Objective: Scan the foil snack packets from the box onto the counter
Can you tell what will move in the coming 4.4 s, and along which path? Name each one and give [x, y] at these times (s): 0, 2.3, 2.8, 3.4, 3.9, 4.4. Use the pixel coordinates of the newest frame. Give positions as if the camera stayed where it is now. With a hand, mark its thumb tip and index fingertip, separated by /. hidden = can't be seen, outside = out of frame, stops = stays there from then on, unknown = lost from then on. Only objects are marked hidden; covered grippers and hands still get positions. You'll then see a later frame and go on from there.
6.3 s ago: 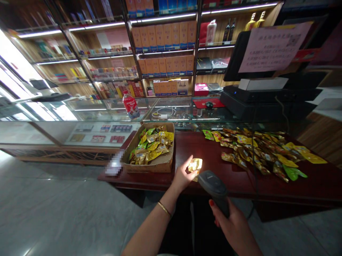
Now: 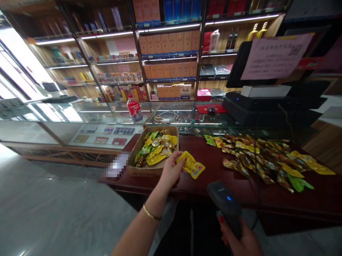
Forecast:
green foil snack packet: [145, 150] [149, 148] [170, 149] [201, 174] [200, 174] [198, 185]
left hand: [188, 158]/[186, 155] [149, 155]/[147, 147] [164, 151]/[168, 152] [198, 179]/[201, 173] [196, 178]/[200, 169] [196, 174]/[198, 174]

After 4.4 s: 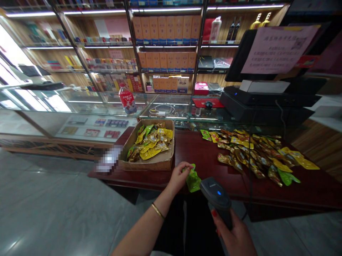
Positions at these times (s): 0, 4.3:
green foil snack packet: [193, 180] [265, 141]

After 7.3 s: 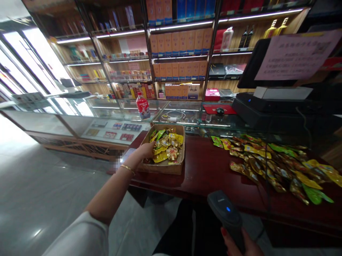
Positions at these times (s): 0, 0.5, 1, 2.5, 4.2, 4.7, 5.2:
handheld barcode scanner: hidden hidden hidden [235, 205] hidden hidden [251, 220]
gold foil snack packet: [153, 150] [178, 151] [210, 176] [205, 168] hidden hidden hidden
gold and red foil snack packet: [172, 153] [172, 153] [172, 153] [172, 153] [173, 152] [183, 146] [207, 183]
left hand: [153, 157]/[156, 144] [175, 148]/[173, 139] [204, 179]/[211, 181] [205, 179]/[210, 163] [172, 160]/[172, 147] [189, 155]/[182, 138] [213, 199]/[208, 167]

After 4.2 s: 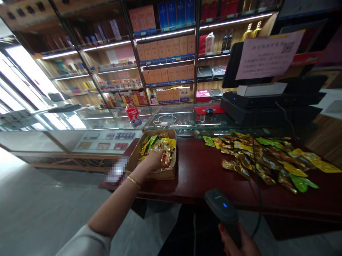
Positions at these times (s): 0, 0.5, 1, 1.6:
handheld barcode scanner: hidden hidden [243, 218] [233, 214]
gold and red foil snack packet: [165, 158] [171, 151] [200, 186] [194, 183]
left hand: [165, 166]/[165, 153] [178, 160]/[170, 143] [207, 201]/[199, 169] [196, 181]/[195, 177]

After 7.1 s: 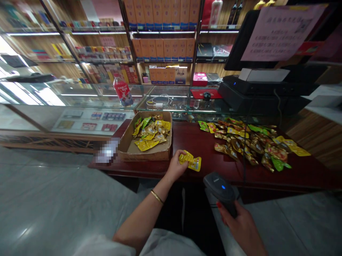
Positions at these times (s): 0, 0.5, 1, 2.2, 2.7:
left hand: [188, 162]/[185, 156] [190, 162]/[188, 154] [193, 162]/[191, 157] [217, 139]/[229, 136] [150, 138]/[154, 127]
right hand: [217, 202]/[217, 199] [219, 209]/[216, 204] [224, 206]/[222, 201] unknown

